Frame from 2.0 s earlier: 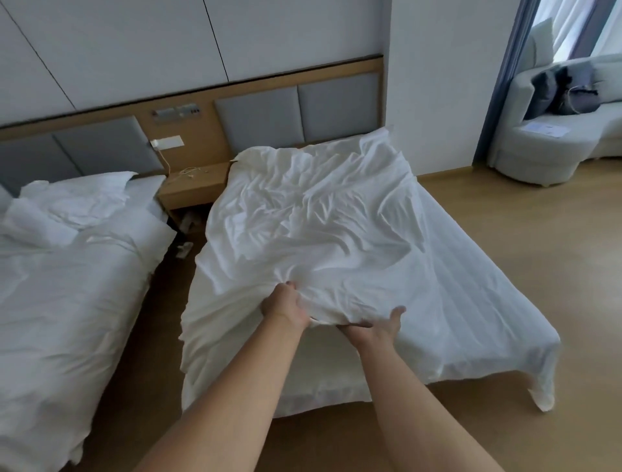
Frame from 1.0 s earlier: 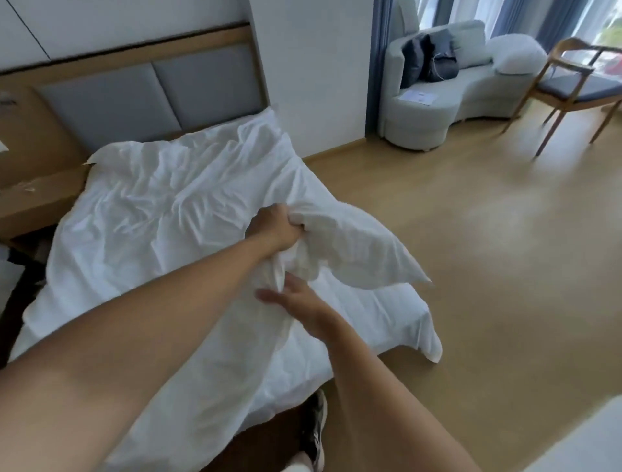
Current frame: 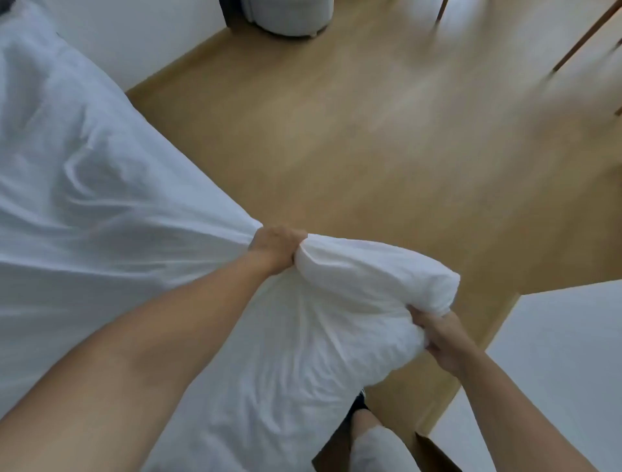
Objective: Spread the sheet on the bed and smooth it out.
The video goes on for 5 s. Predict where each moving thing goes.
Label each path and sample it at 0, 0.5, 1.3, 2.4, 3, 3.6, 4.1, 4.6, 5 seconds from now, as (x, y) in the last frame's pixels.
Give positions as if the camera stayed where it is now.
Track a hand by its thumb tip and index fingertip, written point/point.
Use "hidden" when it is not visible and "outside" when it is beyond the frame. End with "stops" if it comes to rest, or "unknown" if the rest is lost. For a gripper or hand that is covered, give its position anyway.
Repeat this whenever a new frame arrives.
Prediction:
white duvet sheet: (146, 258) (178, 266) (106, 287) (187, 253) (136, 250) (113, 348) (51, 458) outside outside
left hand: (297, 250)/(298, 249) (270, 277)/(266, 276) (187, 270)/(184, 249) (230, 214)/(215, 177) (237, 237)/(220, 214) (158, 389)/(128, 378) outside outside outside
right hand: (402, 309)/(406, 294) (365, 315)/(361, 326) (245, 273)/(268, 268) (300, 272)/(329, 261) (246, 272)/(264, 244) (174, 402)/(189, 349) outside outside outside

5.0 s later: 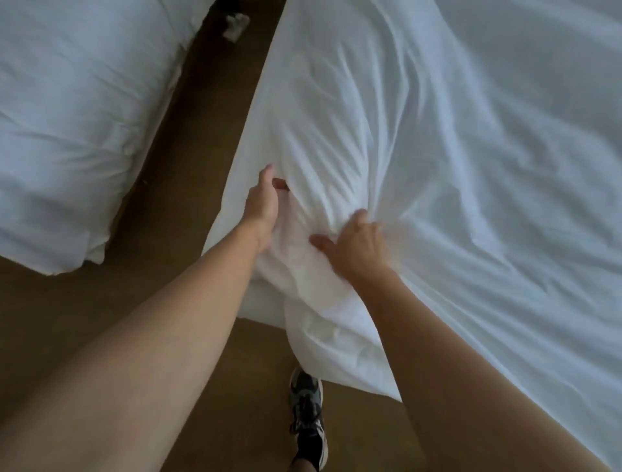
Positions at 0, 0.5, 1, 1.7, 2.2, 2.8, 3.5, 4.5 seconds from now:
white duvet sheet: (447, 165) (433, 183) (358, 198) (320, 162) (351, 100) (306, 109) (307, 85) outside
left hand: (276, 163)/(290, 185) (308, 221)/(314, 232) (164, 301)/(153, 290) (187, 260)/(177, 271) (209, 171)/(200, 182) (184, 160)/(188, 169) (225, 86)/(229, 113) outside/(283, 23)
right hand: (315, 233)/(362, 218) (398, 224)/(397, 240) (290, 321)/(340, 269) (247, 252)/(283, 206) (241, 207)/(286, 209) (228, 166)/(283, 132) (222, 148)/(282, 132) (274, 10)/outside

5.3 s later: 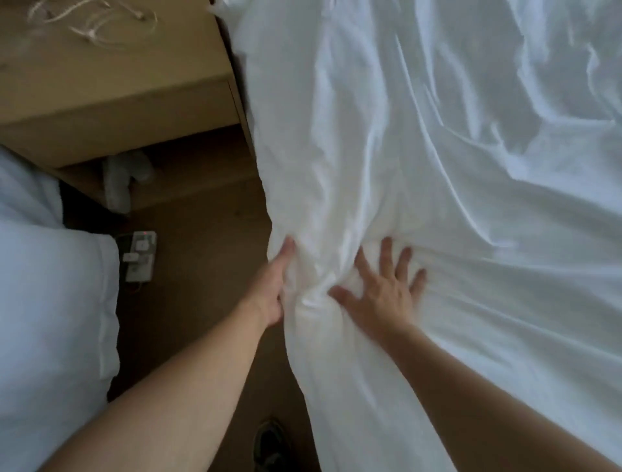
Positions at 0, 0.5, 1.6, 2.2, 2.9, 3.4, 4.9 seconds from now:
white duvet sheet: (457, 214) (410, 123) (400, 34) outside outside outside (517, 55)
left hand: (303, 239)/(311, 255) (283, 168)/(277, 184) (304, 35)/(296, 26) outside/(268, 1) outside outside outside
right hand: (334, 284)/(361, 242) (320, 186)/(376, 189) (338, 28)/(362, 31) outside/(342, 14) (377, 27)/(398, 44) outside (441, 72)/(491, 75)

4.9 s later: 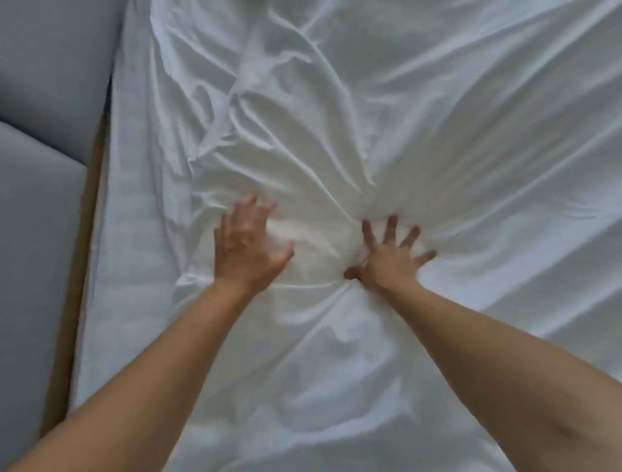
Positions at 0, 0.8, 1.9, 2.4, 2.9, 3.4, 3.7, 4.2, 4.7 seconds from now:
white duvet sheet: (389, 214) (602, 244) outside outside outside outside outside outside outside
left hand: (290, 246)/(271, 205) (591, 327)/(561, 288) outside outside outside outside outside outside outside
right hand: (343, 272)/(366, 220) outside outside outside outside outside outside outside outside

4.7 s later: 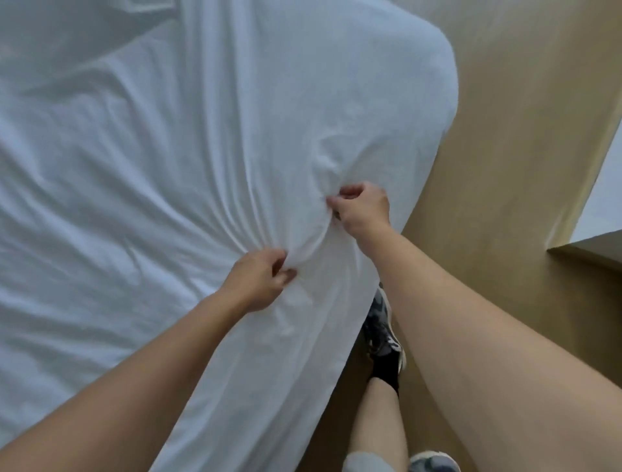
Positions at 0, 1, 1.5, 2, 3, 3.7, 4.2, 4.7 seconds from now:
white duvet sheet: (180, 204) (171, 51) (149, 22) (101, 30) (118, 16) (190, 21) (185, 30) (140, 20)
left hand: (292, 269)/(277, 276) (324, 75)/(331, 67) outside/(262, 1) outside/(283, 8) outside/(191, 24) outside/(250, 29) outside outside/(167, 16)
right hand: (325, 197)/(336, 196) outside outside/(412, 6) outside outside outside outside/(333, 1) outside

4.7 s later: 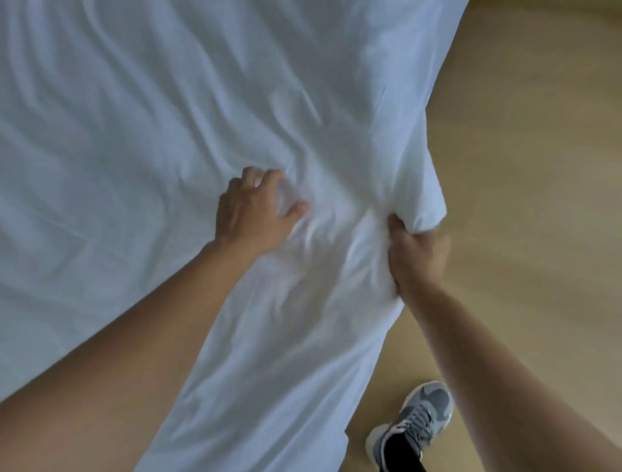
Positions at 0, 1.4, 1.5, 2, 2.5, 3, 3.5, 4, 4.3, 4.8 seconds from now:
white duvet sheet: (194, 185) outside outside outside outside outside outside outside outside outside
left hand: (310, 206)/(284, 181) (394, 26)/outside (399, 24)/(374, 5) outside outside outside outside outside outside outside
right hand: (388, 221)/(397, 220) outside/(440, 27) outside outside outside outside outside outside outside outside

